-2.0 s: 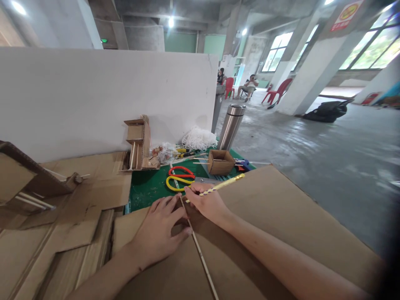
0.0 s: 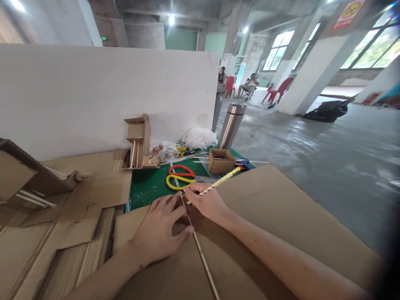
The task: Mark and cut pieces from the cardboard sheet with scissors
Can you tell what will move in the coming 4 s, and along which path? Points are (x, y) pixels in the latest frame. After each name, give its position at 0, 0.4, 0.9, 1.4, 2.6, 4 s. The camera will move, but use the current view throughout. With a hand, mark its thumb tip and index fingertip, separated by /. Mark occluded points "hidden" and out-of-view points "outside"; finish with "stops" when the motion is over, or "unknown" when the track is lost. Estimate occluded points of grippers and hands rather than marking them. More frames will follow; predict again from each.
yellow patterned pencil: (214, 185) (215, 187) (213, 185) (212, 184) (211, 185) (232, 207)
left hand: (188, 229)/(188, 221) (190, 229)/(188, 220) (190, 230)/(188, 218) (190, 229)/(183, 197) stops
right hand: (185, 188)/(197, 199) (185, 187)/(197, 199) (184, 189)/(196, 201) (184, 190)/(197, 201) (184, 194)/(198, 203) (197, 202)/(209, 218)

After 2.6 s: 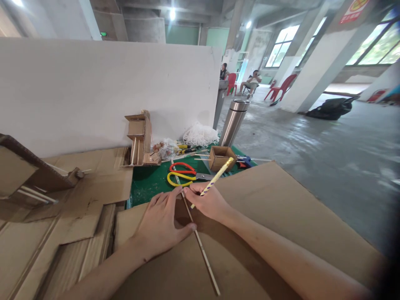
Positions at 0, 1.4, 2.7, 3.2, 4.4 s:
yellow patterned pencil: (212, 182) (233, 204) (234, 203) (234, 204) (229, 206)
left hand: (190, 225)/(182, 189) (191, 226)/(182, 191) (191, 226)/(186, 208) (187, 217)/(187, 213) (187, 214)/(186, 212)
right hand: (185, 191)/(199, 200) (198, 199)/(210, 215) (198, 198)/(211, 215) (199, 197)/(210, 213) (197, 206)/(214, 222)

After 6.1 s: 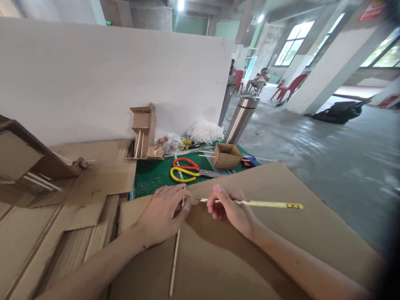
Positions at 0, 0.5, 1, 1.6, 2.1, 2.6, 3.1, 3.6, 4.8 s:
yellow patterned pencil: (251, 203) (251, 202) (250, 203) (250, 203) (250, 203) (250, 204) (250, 203) (250, 203) (256, 213)
thin wooden stick: (177, 244) (172, 240) (169, 238) (169, 238) (172, 239) (169, 238) (170, 239) (171, 239) (199, 212)
left hand: (185, 205)/(191, 202) (183, 201)/(185, 190) (180, 205)/(183, 189) (181, 205)/(183, 188) (180, 201)/(183, 188) (178, 203)/(183, 189) (179, 204)/(183, 189) (177, 201)/(187, 188) (173, 200)/(170, 201)
right hand: (215, 184)/(209, 208) (213, 185)/(210, 210) (213, 185)/(209, 210) (212, 186)/(208, 210) (213, 186)/(208, 210) (212, 186)/(208, 210) (213, 186)/(209, 211) (213, 186)/(209, 211) (210, 193)/(207, 201)

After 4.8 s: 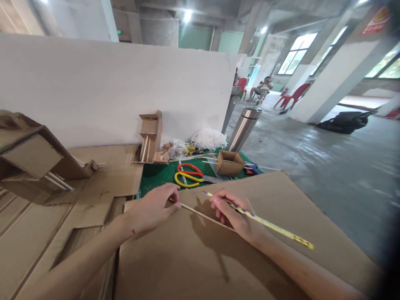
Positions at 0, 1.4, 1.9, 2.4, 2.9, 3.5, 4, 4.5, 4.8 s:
yellow patterned pencil: (258, 219) (245, 234) (245, 233) (244, 233) (244, 233) (244, 234) (243, 233) (232, 219) (228, 213)
thin wooden stick: (204, 216) (185, 216) (185, 220) (185, 220) (186, 219) (185, 218) (185, 217) (187, 215) (187, 214)
left hand: (179, 204)/(176, 204) (157, 222)/(157, 225) (156, 226)/(157, 228) (157, 225)/(159, 226) (157, 223)/(159, 225) (156, 223)/(159, 225) (160, 221)/(168, 223) (165, 217)/(169, 221) (164, 214)/(170, 220)
right hand: (214, 198)/(211, 206) (221, 210)/(220, 214) (221, 212)/(221, 216) (219, 211)/(220, 217) (219, 210)/(217, 215) (219, 209)/(218, 214) stops

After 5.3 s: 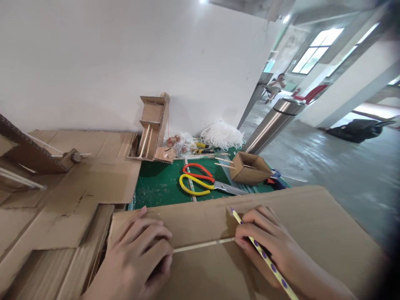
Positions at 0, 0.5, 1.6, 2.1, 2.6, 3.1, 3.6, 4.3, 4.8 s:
yellow patterned pencil: (262, 253) (264, 255) (269, 262) (269, 265) (273, 269) (270, 267) (271, 270) stops

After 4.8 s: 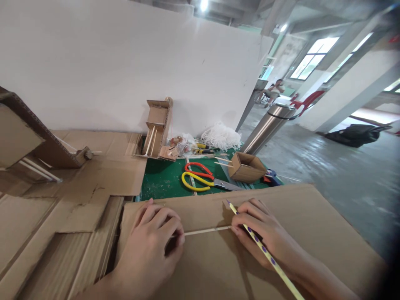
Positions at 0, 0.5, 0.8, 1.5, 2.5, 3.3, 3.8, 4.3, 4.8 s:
yellow patterned pencil: (264, 248) (255, 198) (230, 203) (244, 206) (233, 208) (244, 206) (241, 207) (317, 235) (313, 251)
thin wooden stick: (201, 232) (200, 232) (199, 232) (200, 232) (199, 233) (201, 232) (200, 233) (213, 251) (211, 240)
left hand: (175, 231)/(181, 238) (174, 232)/(181, 238) (173, 234)/(181, 238) (174, 232)/(180, 238) (173, 233)/(180, 238) (173, 232)/(179, 238) (173, 232)/(179, 238) (178, 248)/(184, 256) (176, 237)/(180, 244)
right hand: (237, 227)/(236, 232) (204, 198)/(205, 221) (186, 212)/(205, 225) (200, 212)/(223, 220) (191, 215)/(213, 225) (202, 212)/(223, 223) (199, 214)/(220, 225) (253, 201)/(243, 227) (237, 210)/(226, 220)

